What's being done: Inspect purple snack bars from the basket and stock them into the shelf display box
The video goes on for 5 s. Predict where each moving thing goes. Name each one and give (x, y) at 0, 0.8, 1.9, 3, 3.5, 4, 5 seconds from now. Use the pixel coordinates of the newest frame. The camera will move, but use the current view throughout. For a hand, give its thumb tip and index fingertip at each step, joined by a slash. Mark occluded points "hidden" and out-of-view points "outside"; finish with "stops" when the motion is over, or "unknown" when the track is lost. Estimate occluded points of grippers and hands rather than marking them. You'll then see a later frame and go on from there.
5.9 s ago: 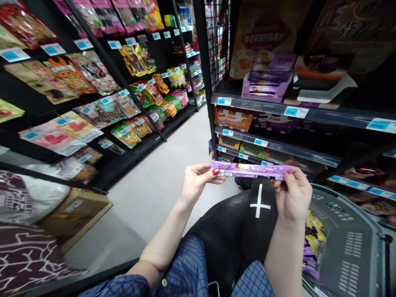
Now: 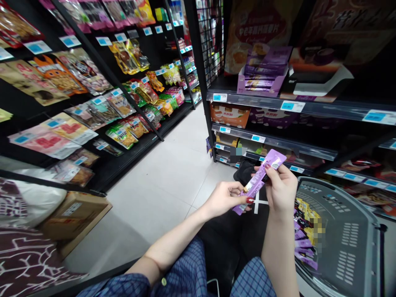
purple snack bar: (259, 180) (246, 190) (243, 173) hidden hidden hidden hidden
purple snack bar: hidden hidden hidden hidden (263, 78) (278, 75) (281, 156)
left hand: (255, 201)/(247, 197) (253, 197)/(251, 196) (222, 170)/(220, 169) (264, 87)/(269, 86) (266, 78)/(265, 74) (282, 76)/(279, 87) (254, 138)/(249, 137)
right hand: (265, 165)/(265, 163) (248, 170)/(251, 167) (273, 169)/(270, 166) unknown

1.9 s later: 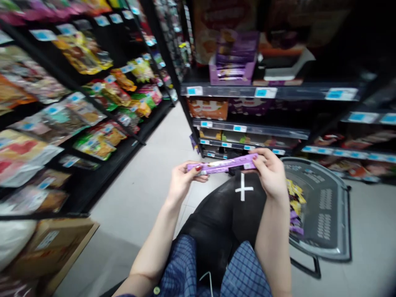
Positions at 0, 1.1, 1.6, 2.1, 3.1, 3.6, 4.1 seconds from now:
purple snack bar: hidden hidden (235, 66) (243, 60) (255, 143) (252, 148) (263, 161)
left hand: (203, 166)/(202, 166) (236, 75)/(241, 74) (238, 66)/(236, 62) (247, 61)/(247, 73) (227, 129)/(224, 128) (219, 136)/(219, 136) (218, 158)/(219, 153)

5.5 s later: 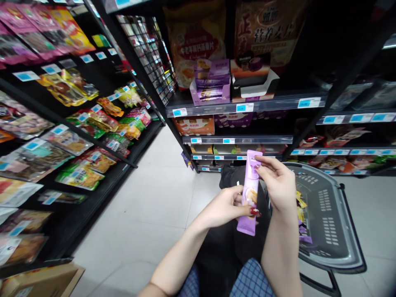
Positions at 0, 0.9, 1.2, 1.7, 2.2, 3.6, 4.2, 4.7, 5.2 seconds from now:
purple snack bar: (250, 192) (258, 177) (261, 178) (274, 174) (249, 167) (237, 168) (243, 171) (239, 165) (236, 170)
left hand: (260, 212)/(255, 200) (258, 218)/(261, 222) (260, 220)/(266, 227) (252, 201)/(243, 196) (220, 172)/(223, 175) (207, 162)/(210, 163) (222, 168)/(225, 166) (199, 165)/(200, 160) (210, 176)/(206, 164)
right hand: (254, 166)/(256, 158) (263, 164)/(269, 149) (266, 166)/(271, 150) (288, 166)/(291, 153) (275, 162)/(278, 159) (257, 172)/(264, 153) (253, 178)/(260, 157) (266, 162)/(281, 152) (261, 170)/(266, 162)

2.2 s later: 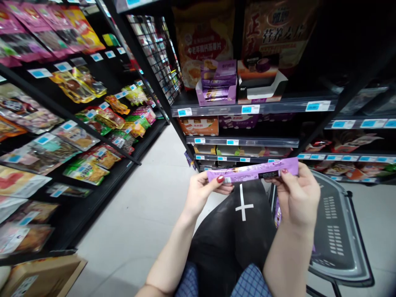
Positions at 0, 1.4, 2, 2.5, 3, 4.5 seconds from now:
purple snack bar: (254, 172) (242, 171) (247, 175) (244, 169) (240, 174) (240, 177)
left hand: (224, 175)/(226, 178) (211, 164)/(214, 165) (226, 170)/(228, 168) (203, 167)/(204, 162) (214, 179)/(209, 166) (219, 185)/(205, 181)
right hand: (282, 168)/(285, 164) (263, 177)/(270, 157) (258, 183)/(266, 162) (272, 167)/(288, 158) (267, 175)/(272, 167) (258, 178)/(283, 179)

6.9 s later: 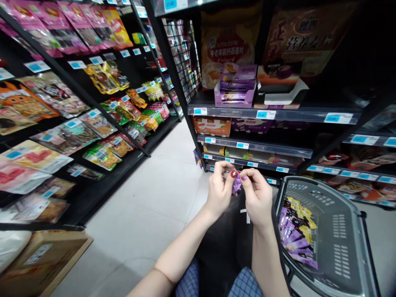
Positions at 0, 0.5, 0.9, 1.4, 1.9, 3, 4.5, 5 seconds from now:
purple snack bar: (236, 182) (225, 192) (223, 189) (225, 186) (217, 178) (253, 177) (258, 179) (241, 177)
left hand: (233, 170)/(233, 170) (227, 165)/(222, 182) (216, 158)/(222, 165) (214, 162)/(213, 165) (192, 153)/(191, 156) (232, 183)/(229, 169) (233, 180)/(233, 173) (225, 173)/(225, 169)
right hand: (242, 175)/(237, 179) (226, 181)/(237, 170) (215, 191)/(219, 190) (222, 196)/(223, 194) (260, 183)/(258, 184) (279, 177)/(287, 171) (285, 179)/(296, 173) (266, 179)/(270, 174)

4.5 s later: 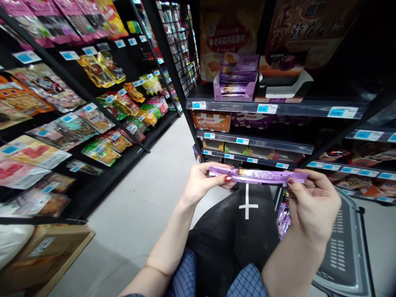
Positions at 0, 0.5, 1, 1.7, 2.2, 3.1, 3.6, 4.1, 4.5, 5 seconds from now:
purple snack bar: (257, 176) (240, 174) (231, 170) (242, 171) (244, 171) (245, 172) (252, 174) stops
left hand: (231, 176)/(231, 169) (223, 169)/(224, 165) (216, 160)/(221, 161) (212, 158)/(222, 156) (213, 158)/(225, 158) (213, 159)/(226, 160) (213, 163)/(228, 161) (214, 163)/(229, 160) (215, 160)/(227, 157) (215, 160)/(223, 157)
right hand: (285, 176)/(297, 169) (266, 176)/(270, 170) (251, 173)/(251, 171) (273, 172)/(274, 167) (275, 172)/(275, 167) (277, 173)/(278, 168) (286, 176)/(288, 171) (286, 175)/(289, 171) (289, 175)/(289, 171) (292, 176)/(291, 169)

